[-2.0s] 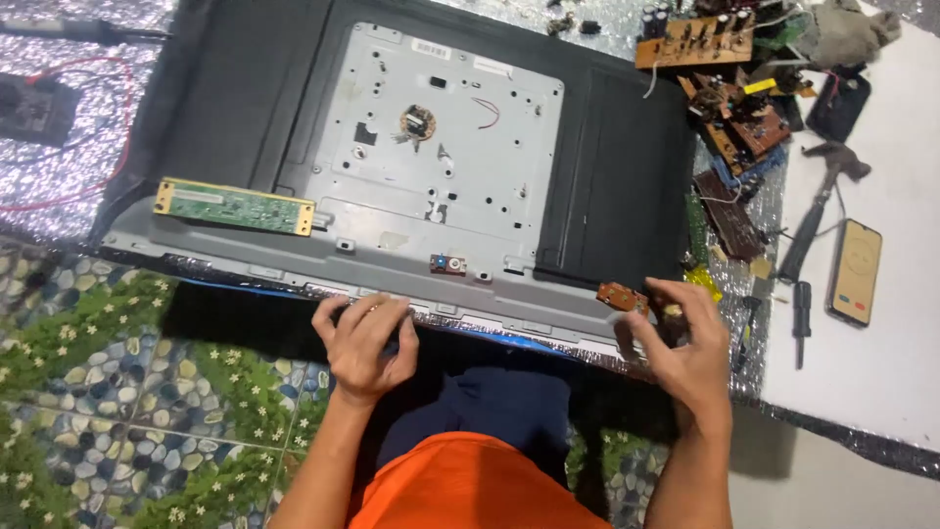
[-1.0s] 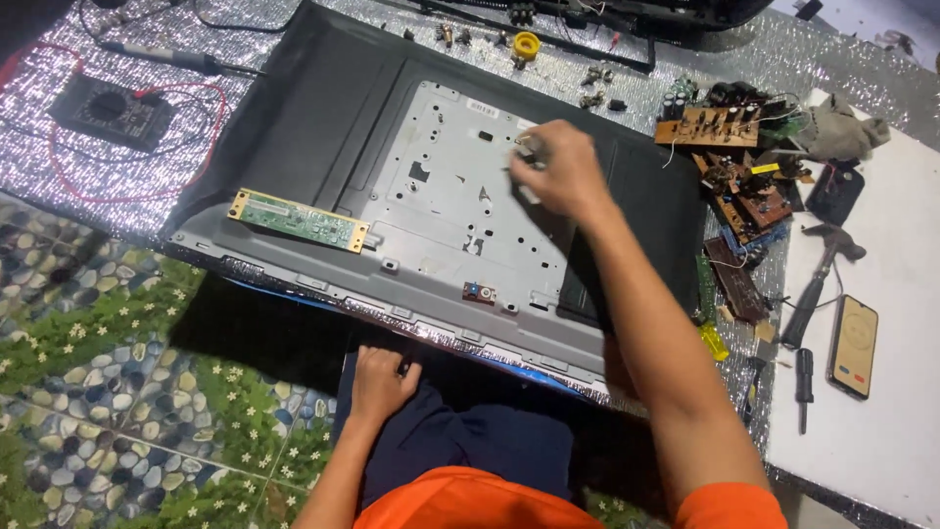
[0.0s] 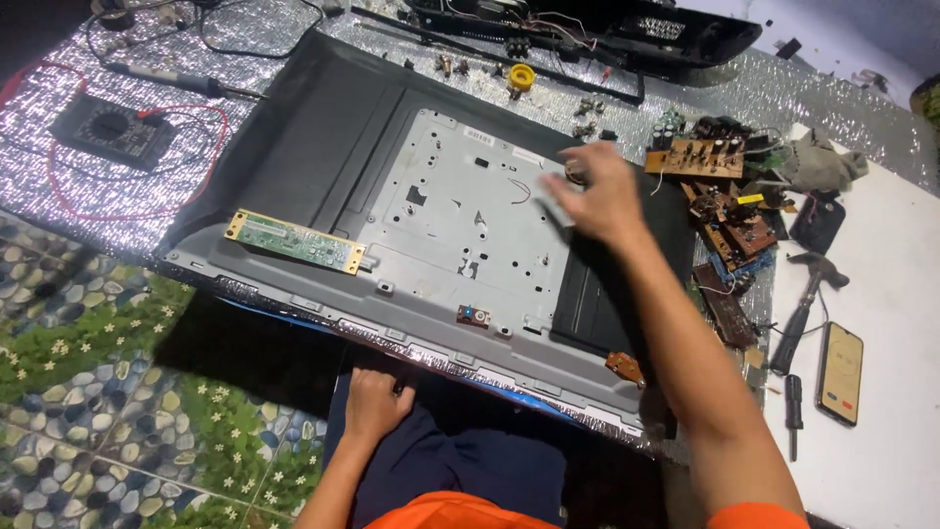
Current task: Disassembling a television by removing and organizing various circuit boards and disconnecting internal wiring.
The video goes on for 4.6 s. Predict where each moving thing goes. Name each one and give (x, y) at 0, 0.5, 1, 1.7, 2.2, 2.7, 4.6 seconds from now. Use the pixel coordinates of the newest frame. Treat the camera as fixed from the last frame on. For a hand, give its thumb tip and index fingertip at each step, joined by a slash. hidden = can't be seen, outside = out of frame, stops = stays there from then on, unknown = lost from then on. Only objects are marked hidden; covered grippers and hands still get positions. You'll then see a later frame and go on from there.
small round circuit board: (576, 172) (636, 144) stops
dark circuit board with yellow components: hidden hidden hidden hidden hidden (748, 146) (729, 144)
right hand: (545, 178)/(562, 161) (651, 157)/(652, 155) (660, 189)/(673, 175) (771, 176)/(783, 165) (744, 289)/(751, 276) (801, 210)/(843, 198) (738, 184)/(758, 141)

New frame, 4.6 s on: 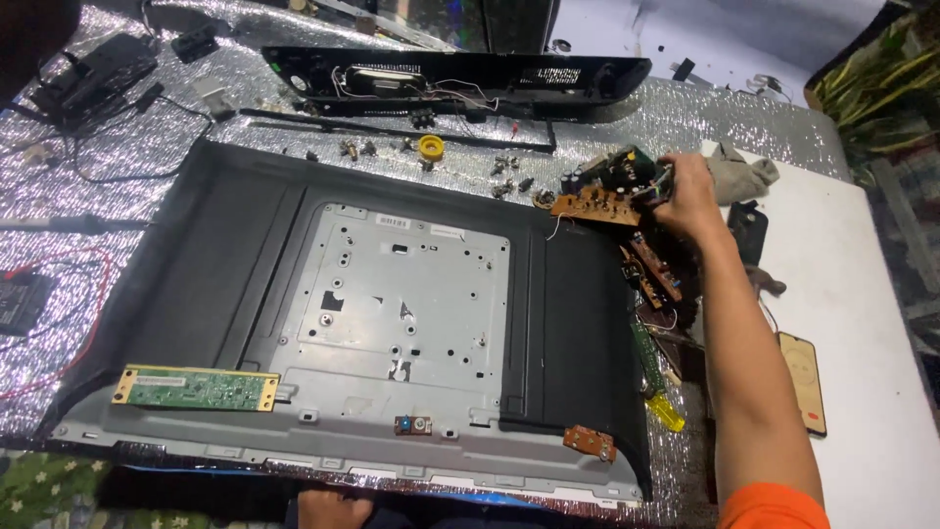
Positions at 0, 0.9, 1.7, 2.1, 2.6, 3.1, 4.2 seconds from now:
dark circuit board with yellow components: (632, 169) (659, 126) (666, 139) (630, 183) (630, 188) (637, 185) (624, 200)
left hand: (362, 498)/(354, 491) (363, 493)/(349, 503) (362, 490)/(346, 504) (366, 490)/(347, 509) (367, 497)/(349, 507) (366, 491)/(345, 507) (368, 499)/(351, 512)
right hand: (653, 202)/(659, 158) (683, 147)/(688, 115) (701, 137)/(678, 116) (673, 203)/(673, 186) (653, 192)/(664, 184) (678, 197)/(669, 179) (689, 211)/(700, 189)

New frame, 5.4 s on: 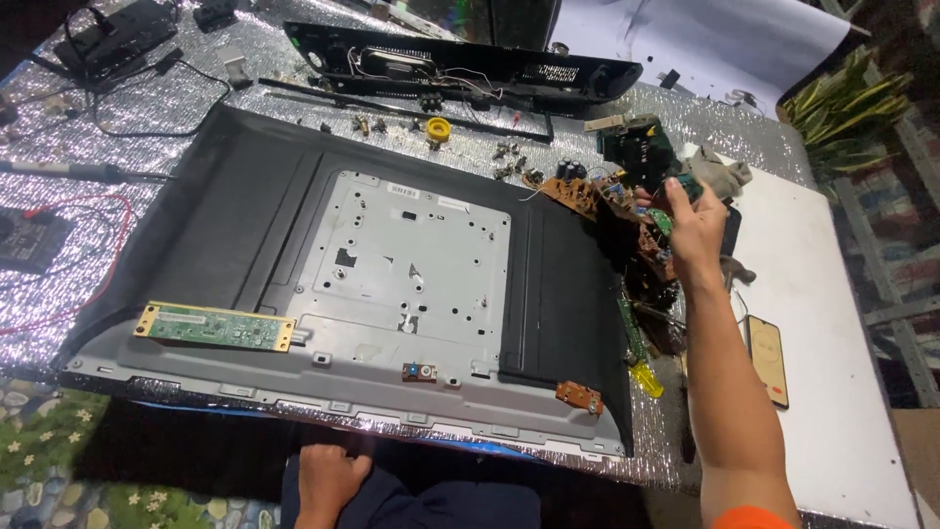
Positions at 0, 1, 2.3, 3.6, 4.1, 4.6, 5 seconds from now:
teal circuit board with black parts: (646, 156) (684, 131) (590, 239) (570, 261) (582, 234) (578, 243) (574, 243)
brown circuit board with blue capacitors: (629, 238) (604, 268) (527, 333) (535, 315) (559, 310) (568, 338) (571, 345)
left hand: (359, 454)/(341, 467) (387, 466)/(388, 458) (533, 297)/(522, 326) (539, 285)/(517, 303) (564, 282)/(541, 298) (573, 307)/(552, 323) (578, 313)/(556, 332)
right hand: (673, 182)/(673, 171) (726, 175)/(715, 169) (619, 270)/(610, 265) (560, 273)/(570, 220) (580, 232)/(603, 205) (577, 239)/(601, 213) (573, 235)/(597, 211)

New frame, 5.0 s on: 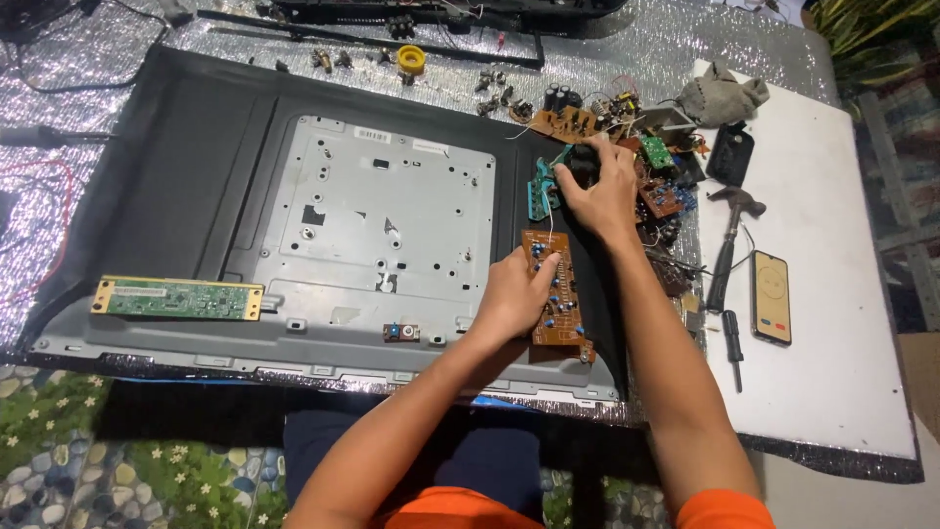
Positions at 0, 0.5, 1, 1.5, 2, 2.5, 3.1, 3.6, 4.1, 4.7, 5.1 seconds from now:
teal circuit board with black parts: (560, 178) (561, 178) (567, 186) (567, 194) (568, 195) (560, 197) stops
left hand: (559, 254)/(538, 276) (558, 256)/(531, 263) (562, 255)/(530, 260) (559, 256)/(534, 267) (553, 257)/(538, 281) (558, 260)/(527, 266) (574, 244)/(544, 269) (533, 224)/(516, 242) (476, 246)/(472, 261) (471, 254)/(467, 271) (472, 256)/(470, 270)
right hand: (558, 169)/(585, 141) (557, 171)/(589, 137) (561, 219)/(584, 143) (571, 224)/(586, 156) (571, 229)/(583, 157) (587, 250)/(613, 183) (568, 345)/(574, 233) (569, 340)/(572, 234) (569, 353)/(563, 249) (558, 340)/(557, 245) (552, 331)/(556, 244)

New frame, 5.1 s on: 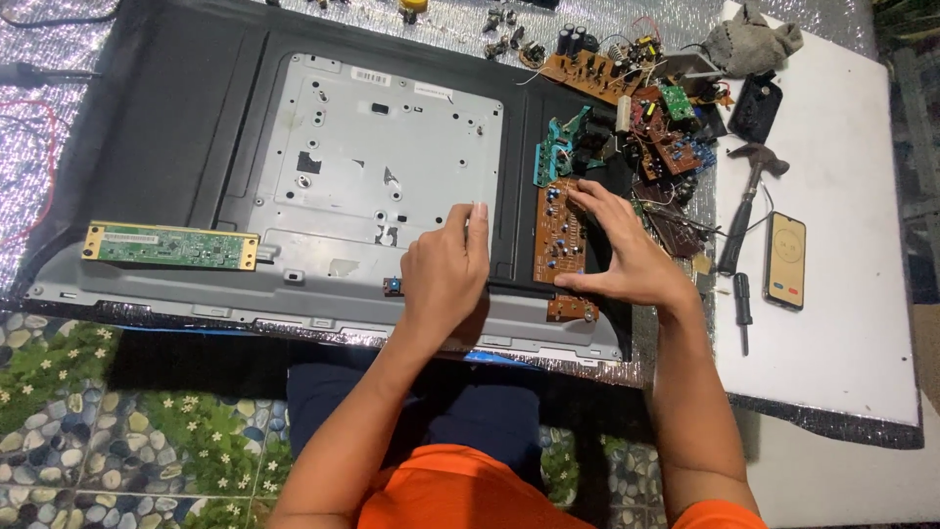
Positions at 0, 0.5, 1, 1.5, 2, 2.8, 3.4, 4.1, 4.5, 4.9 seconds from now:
left hand: (477, 205)/(475, 221) (473, 208)/(470, 221) (463, 237)/(471, 245) (441, 275)/(469, 287) (417, 317)/(434, 317) (355, 360)/(367, 374) (330, 366)/(344, 374) stops
right hand: (559, 287)/(567, 196) (560, 290)/(570, 197) (587, 280)/(589, 220) (573, 255)/(584, 191) (585, 162)/(617, 86) (599, 149)/(592, 94) (601, 157)/(600, 99) (599, 167)/(618, 105) (571, 255)/(603, 176) (589, 213)/(601, 170)

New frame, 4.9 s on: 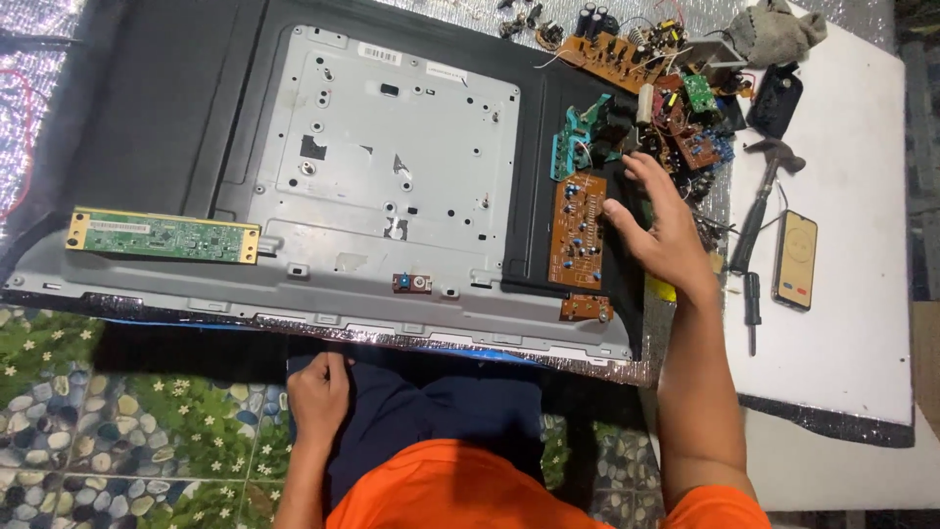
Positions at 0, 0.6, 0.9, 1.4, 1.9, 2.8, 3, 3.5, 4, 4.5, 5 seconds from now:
right hand: (608, 209)/(622, 164) (609, 174)/(649, 86) (612, 174)/(644, 86) (609, 172)/(627, 86) (605, 169)/(621, 86) (611, 164)/(627, 81) (605, 165)/(634, 77) (597, 283)/(628, 174) (589, 301)/(602, 185) (597, 297)/(615, 183) (601, 302)/(619, 183)

